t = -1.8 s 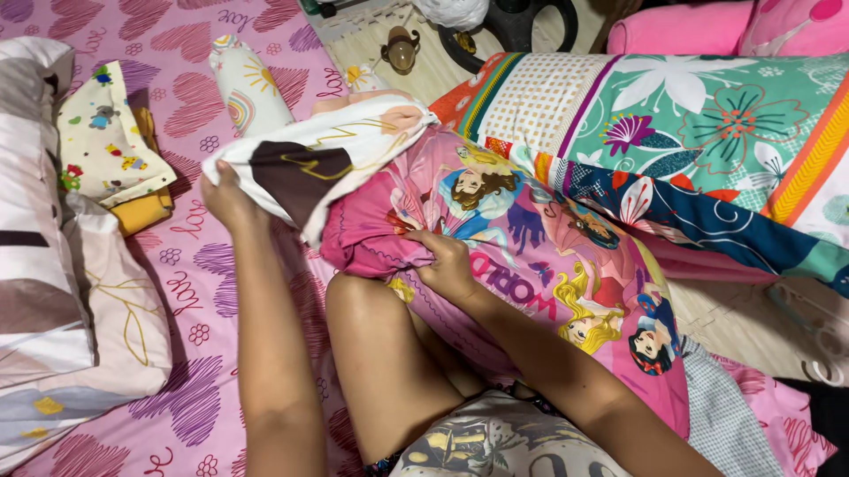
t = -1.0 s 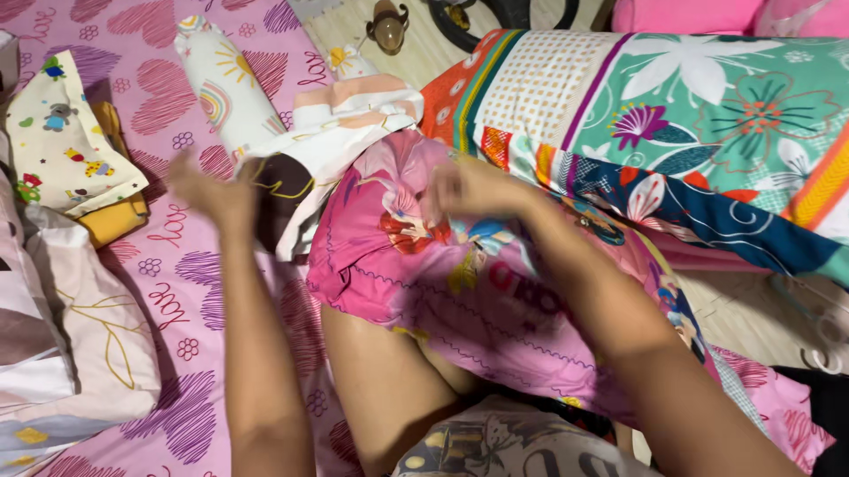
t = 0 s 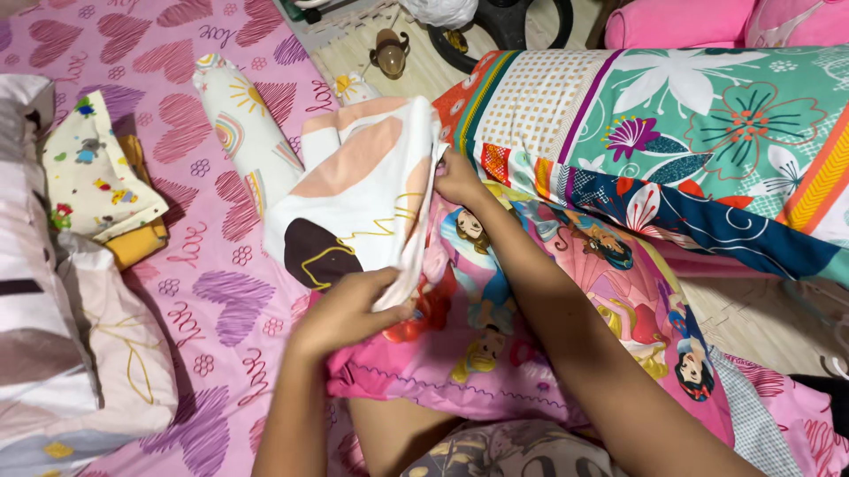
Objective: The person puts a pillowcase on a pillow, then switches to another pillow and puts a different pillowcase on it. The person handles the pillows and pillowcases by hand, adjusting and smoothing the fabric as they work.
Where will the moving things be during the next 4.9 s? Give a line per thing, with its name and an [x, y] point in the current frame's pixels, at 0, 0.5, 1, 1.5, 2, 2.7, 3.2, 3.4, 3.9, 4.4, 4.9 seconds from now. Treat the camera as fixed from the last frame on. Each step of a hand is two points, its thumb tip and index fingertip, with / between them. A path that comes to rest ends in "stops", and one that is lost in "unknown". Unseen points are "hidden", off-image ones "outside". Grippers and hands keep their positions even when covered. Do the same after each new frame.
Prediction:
pink princess-print pillow: [524, 311] [519, 314] [525, 302] [555, 295] [581, 298] [552, 306] [566, 299] [567, 303] [571, 273] [520, 290] [553, 270]
white pillowcase with peach and brown shapes: [358, 192] [365, 204] [358, 204] [375, 203] [413, 241] [385, 269] [424, 213] [421, 212] [430, 203] [391, 217] [397, 190]
left hand: [406, 312]/[405, 287] [272, 246]/[285, 238] [326, 339]/[297, 298] [381, 275]/[391, 263] [530, 306]/[532, 299] [375, 190]/[372, 182] [493, 279]/[488, 247] [413, 280]/[413, 245] [480, 255]/[492, 226] [427, 299]/[382, 256] [408, 288]/[363, 254]
right hand: [423, 176]/[431, 160] [451, 166]/[454, 146] [444, 205]/[444, 194] [404, 251]/[401, 221] [422, 195]/[422, 165] [355, 334]/[343, 322] [382, 235]/[370, 232] [405, 206]/[394, 202] [400, 252]/[397, 256] [516, 176]/[512, 183] [551, 161]/[561, 161]

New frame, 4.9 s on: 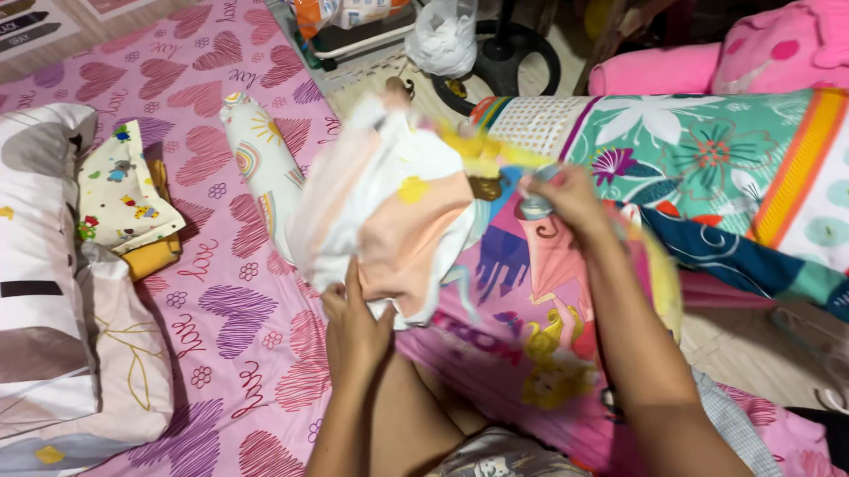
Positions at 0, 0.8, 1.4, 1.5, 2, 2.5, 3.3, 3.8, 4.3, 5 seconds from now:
pink princess-print pillow: [524, 285] [518, 302] [506, 303] [509, 306] [502, 314] [495, 301] [522, 307] [512, 292] [511, 307] [516, 323]
white pillowcase with peach and brown shapes: [387, 212] [356, 203] [377, 197] [376, 193] [352, 183] [339, 187] [383, 195] [384, 198] [370, 193] [395, 214]
left hand: [394, 300]/[355, 268] [370, 250]/[363, 239] [410, 258]/[402, 260] [398, 233]/[389, 236] [300, 125]/[292, 119] [421, 180]/[425, 159] [509, 190]/[526, 182] [454, 164]/[451, 157] [504, 162]/[506, 162] [469, 250]/[463, 235]
right hand: [519, 190]/[530, 192] [432, 395]/[427, 388] [426, 269]/[416, 249] [451, 200]/[449, 195] [465, 208]/[471, 204] [452, 186]/[492, 168] [470, 198]/[481, 178] [452, 204]/[454, 188] [442, 228]/[454, 207] [489, 198]/[491, 192]

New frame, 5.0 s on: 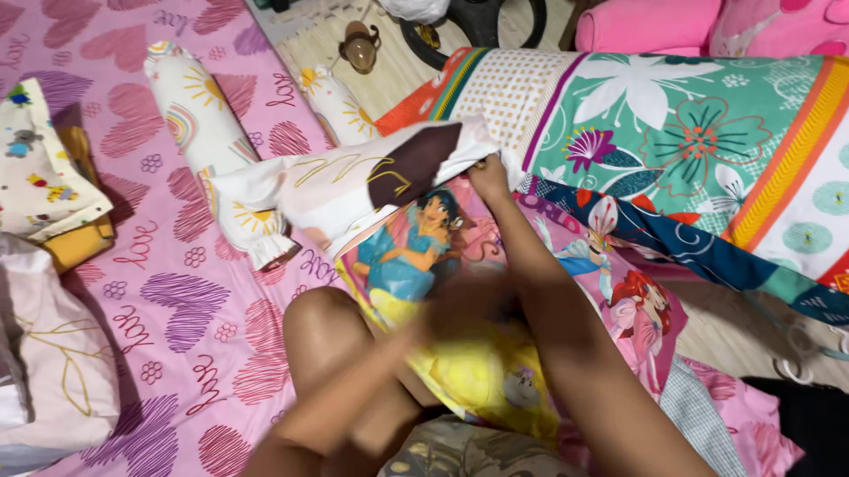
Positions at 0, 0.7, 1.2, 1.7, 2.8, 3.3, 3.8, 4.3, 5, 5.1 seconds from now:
pink princess-print pillow: [497, 298] [497, 286] [506, 287] [515, 290] [484, 299] [481, 298] [485, 300] [501, 294] [496, 320] [498, 312]
white pillowcase with peach and brown shapes: [365, 183] [355, 179] [361, 89] [352, 140] [317, 199] [316, 181] [298, 165] [367, 137] [341, 152] [333, 148]
left hand: [447, 236]/[441, 218] [351, 251]/[333, 232] [373, 197]/[360, 168] [452, 265]/[437, 256] [391, 266]/[377, 266] [398, 215]/[385, 189] [427, 95]/[431, 89] [447, 160]/[446, 144] [419, 211]/[379, 202] [405, 217]/[365, 206]
right hand: [470, 164]/[473, 155] [380, 305]/[387, 241] [469, 206]/[468, 142] [450, 133]/[465, 106] [383, 274]/[370, 247] [453, 187]/[467, 195] [428, 188]/[446, 163] [438, 187]/[439, 167] [502, 191]/[494, 133] [489, 225]/[490, 211]

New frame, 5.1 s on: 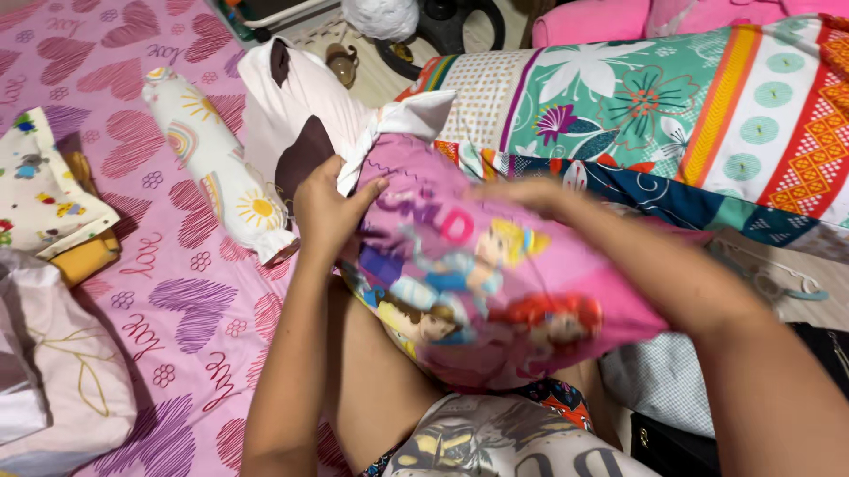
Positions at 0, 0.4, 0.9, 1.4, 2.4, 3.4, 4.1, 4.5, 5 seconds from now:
pink princess-print pillow: [478, 272] [458, 262] [447, 281] [462, 288] [454, 266] [469, 262] [476, 273] [457, 279] [455, 276]
white pillowcase with peach and brown shapes: [318, 126] [248, 106] [306, 173] [339, 190] [319, 157] [354, 172] [360, 196] [339, 176] [341, 180]
left hand: [385, 182]/[349, 178] [300, 177]/[282, 195] [324, 231]/[297, 201] [388, 267]/[388, 261] [456, 140]/[450, 142] [408, 249]/[405, 228] [346, 188]/[346, 188] [330, 211]/[325, 210] [322, 191]/[325, 188]
right hand: [462, 199]/[463, 193] [422, 166]/[429, 169] [382, 291]/[382, 282] [397, 291]/[391, 282] [410, 185]/[416, 164] [345, 253]/[347, 211] [355, 272]/[360, 238] [351, 255]/[352, 237] [358, 283]/[353, 231]

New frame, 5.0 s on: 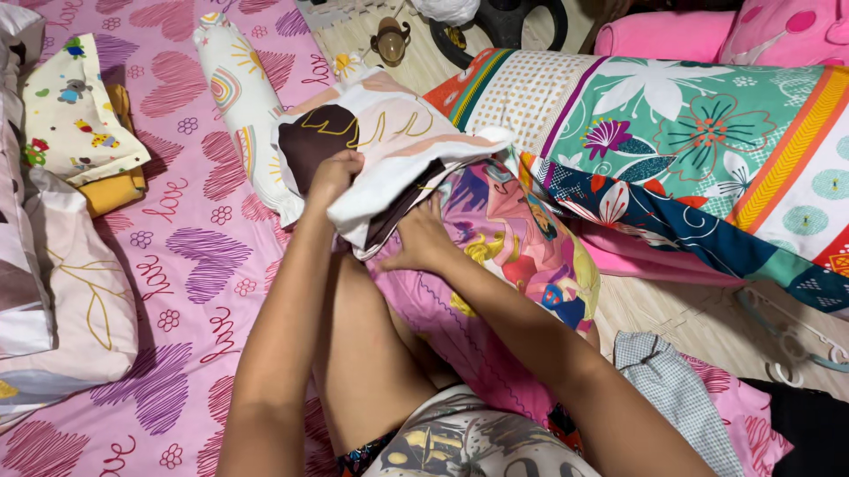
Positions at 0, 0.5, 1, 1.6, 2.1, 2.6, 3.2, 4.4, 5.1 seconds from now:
pink princess-print pillow: [484, 272] [504, 292] [498, 290] [488, 279] [489, 276] [503, 266] [482, 217] [473, 243] [462, 231]
white pillowcase with peach and brown shapes: [385, 152] [399, 160] [402, 166] [407, 151] [406, 150] [401, 114] [381, 32] [405, 98] [392, 81]
left hand: [364, 160]/[368, 158] [436, 210]/[434, 211] [366, 172]/[361, 170] [394, 205]/[392, 204] [361, 177]/[354, 176] [413, 220]/[390, 182] [380, 150]/[364, 108] [421, 191]/[425, 188] [370, 145]/[372, 130]
right hand: [386, 260]/[390, 207] [403, 218]/[410, 196] [404, 208]/[410, 189] [420, 195]/[425, 179] [442, 283]/[468, 219] [481, 207]/[497, 165] [537, 189]/[539, 165] [414, 207]/[426, 166] [381, 146]/[382, 140]

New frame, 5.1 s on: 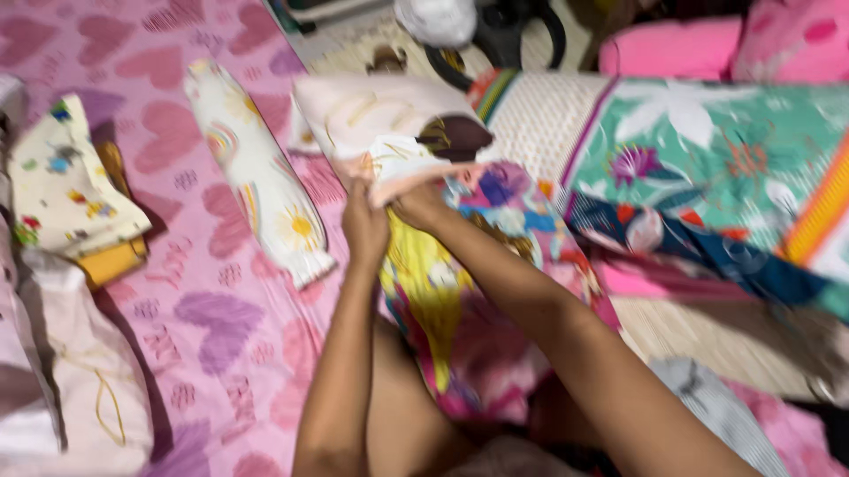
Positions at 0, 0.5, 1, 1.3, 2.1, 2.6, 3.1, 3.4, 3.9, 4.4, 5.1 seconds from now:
pink princess-print pillow: [478, 278] [482, 267] [474, 250] [474, 293] [508, 282] [426, 333] [423, 305] [552, 202] [536, 321] [508, 340] [462, 347]
white pillowcase with peach and brown shapes: [391, 133] [377, 115] [348, 117] [344, 100] [432, 92] [323, 170] [322, 148] [381, 35] [416, 205] [395, 212] [334, 169]
left hand: [373, 202]/[374, 186] [383, 181]/[386, 148] [388, 164]/[394, 152] [441, 192]/[442, 183] [390, 299]/[368, 275] [354, 280]/[314, 226] [327, 261]/[289, 229] [416, 233]/[399, 196] [447, 291]/[418, 275] [439, 285]/[422, 251] [367, 250]/[371, 229]
right hand: [384, 196]/[383, 188] [408, 193]/[407, 184] [353, 152]/[351, 141] [355, 169]/[353, 156] [386, 199]/[382, 177] [359, 304]/[333, 285] [500, 213]/[502, 216] [536, 151]/[529, 98] [454, 368]/[441, 354] [414, 244]/[401, 232] [378, 195]/[374, 185]

